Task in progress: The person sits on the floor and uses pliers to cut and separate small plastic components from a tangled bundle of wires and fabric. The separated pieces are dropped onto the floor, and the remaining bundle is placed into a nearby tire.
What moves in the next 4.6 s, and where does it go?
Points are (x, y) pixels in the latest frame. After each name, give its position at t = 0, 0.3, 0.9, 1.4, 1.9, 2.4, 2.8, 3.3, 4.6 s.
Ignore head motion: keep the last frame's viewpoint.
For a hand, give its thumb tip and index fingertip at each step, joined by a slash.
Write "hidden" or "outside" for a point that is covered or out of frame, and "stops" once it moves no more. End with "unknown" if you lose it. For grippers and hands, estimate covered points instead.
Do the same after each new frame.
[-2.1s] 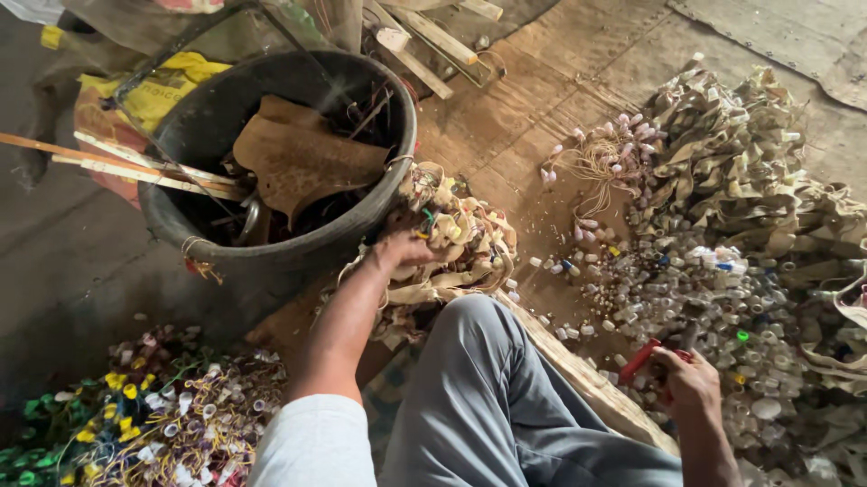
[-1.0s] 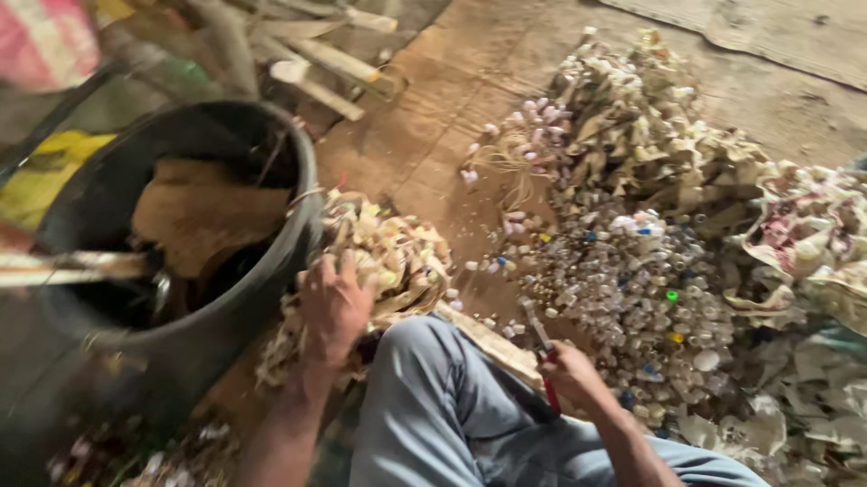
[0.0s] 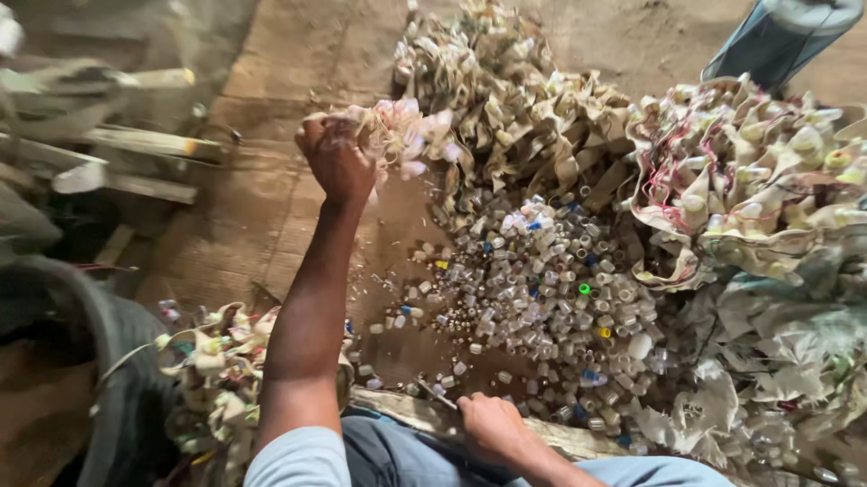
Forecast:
red-handled pliers: (442, 398) (448, 381) (491, 434) stops
tangled wire bundle with pink bulb caps: (396, 138) (404, 182) (420, 351) (422, 368) (395, 369) (409, 352) (406, 358) (409, 354) (410, 346)
left hand: (363, 132)/(356, 120) (359, 171)/(359, 153) (371, 324)/(380, 309) (404, 336)/(401, 319) (489, 384)/(492, 367) (481, 368)/(493, 361) (481, 363)/(492, 354) (496, 365)/(493, 360) (473, 350)/(475, 344)
right hand: (474, 419)/(468, 411) (473, 400)/(473, 396) (470, 418)/(464, 374) (489, 384)/(487, 365) (511, 352)/(504, 383) (509, 348)/(507, 359) (516, 368)/(505, 347) (546, 368)/(527, 353) (491, 381)/(497, 373)

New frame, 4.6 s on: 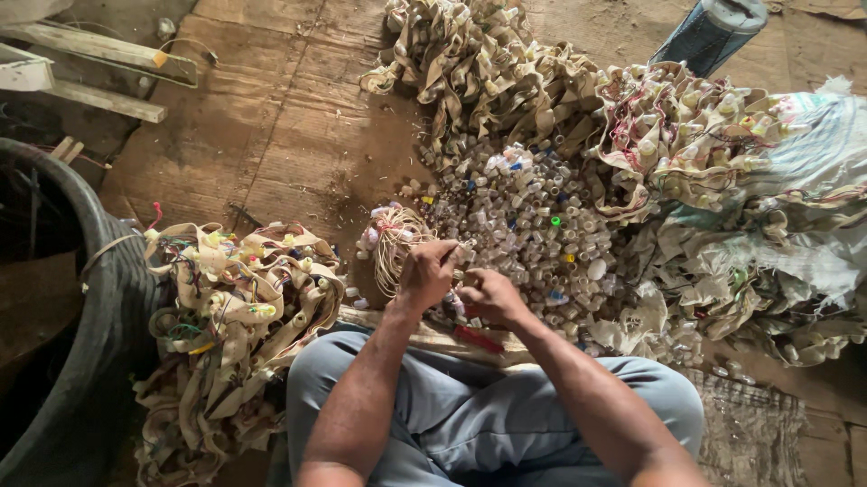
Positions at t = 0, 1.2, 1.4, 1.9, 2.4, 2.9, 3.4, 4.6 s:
red-handled pliers: (465, 331) (465, 331) (465, 331) (465, 331) (459, 330) (500, 318) (538, 331) (459, 279)
tangled wire bundle with pink bulb caps: (401, 248) (403, 249) (403, 249) (401, 247) (403, 252) (405, 263) (409, 273) (396, 261)
left hand: (459, 250)/(459, 247) (470, 262)/(471, 249) (464, 259)/(468, 256) (463, 253)/(468, 253) (448, 243)/(449, 241) (412, 220)/(415, 220) (400, 210)/(406, 208) (425, 222)/(426, 219)
right hand: (462, 291)/(465, 286) (488, 252)/(480, 260) (483, 259)/(478, 252) (491, 253)/(486, 247) (475, 326)/(479, 319) (520, 353)/(509, 332) (554, 334)/(555, 334) (467, 326)/(461, 308)

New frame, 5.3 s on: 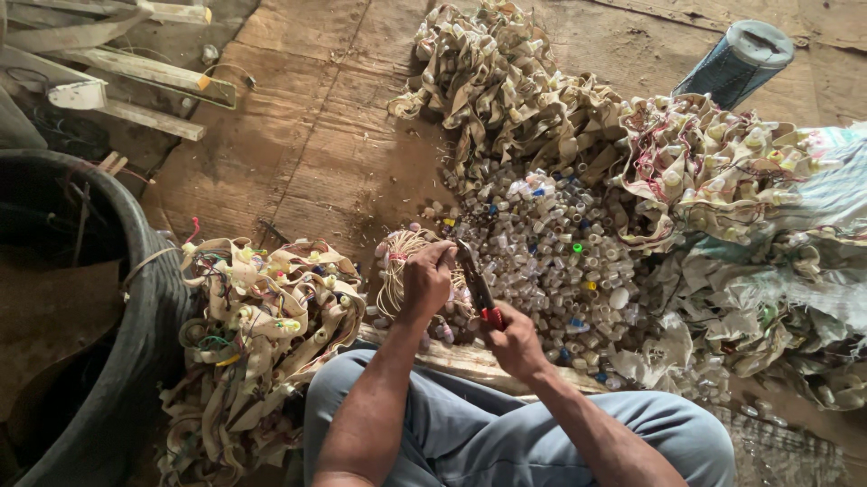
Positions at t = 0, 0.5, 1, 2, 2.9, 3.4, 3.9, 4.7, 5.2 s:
red-handled pliers: (478, 288) (484, 283) (516, 281) (535, 276) (538, 264) (543, 261) (504, 270) (478, 299) (479, 299)
left hand: (452, 249)/(452, 243) (427, 230)/(436, 234) (466, 260)/(471, 260) (480, 273)/(478, 280) (491, 283)/(493, 271) (478, 267)/(472, 279) (457, 253)/(461, 253) (449, 249)/(446, 245) (442, 245)/(448, 246)
right hand: (482, 324)/(479, 308) (485, 318)/(483, 312) (484, 288)/(487, 297) (512, 274)/(521, 276) (504, 282)/(520, 270) (509, 279)/(525, 271) (499, 295)/(498, 287) (484, 340)/(482, 319) (491, 336)/(483, 318)

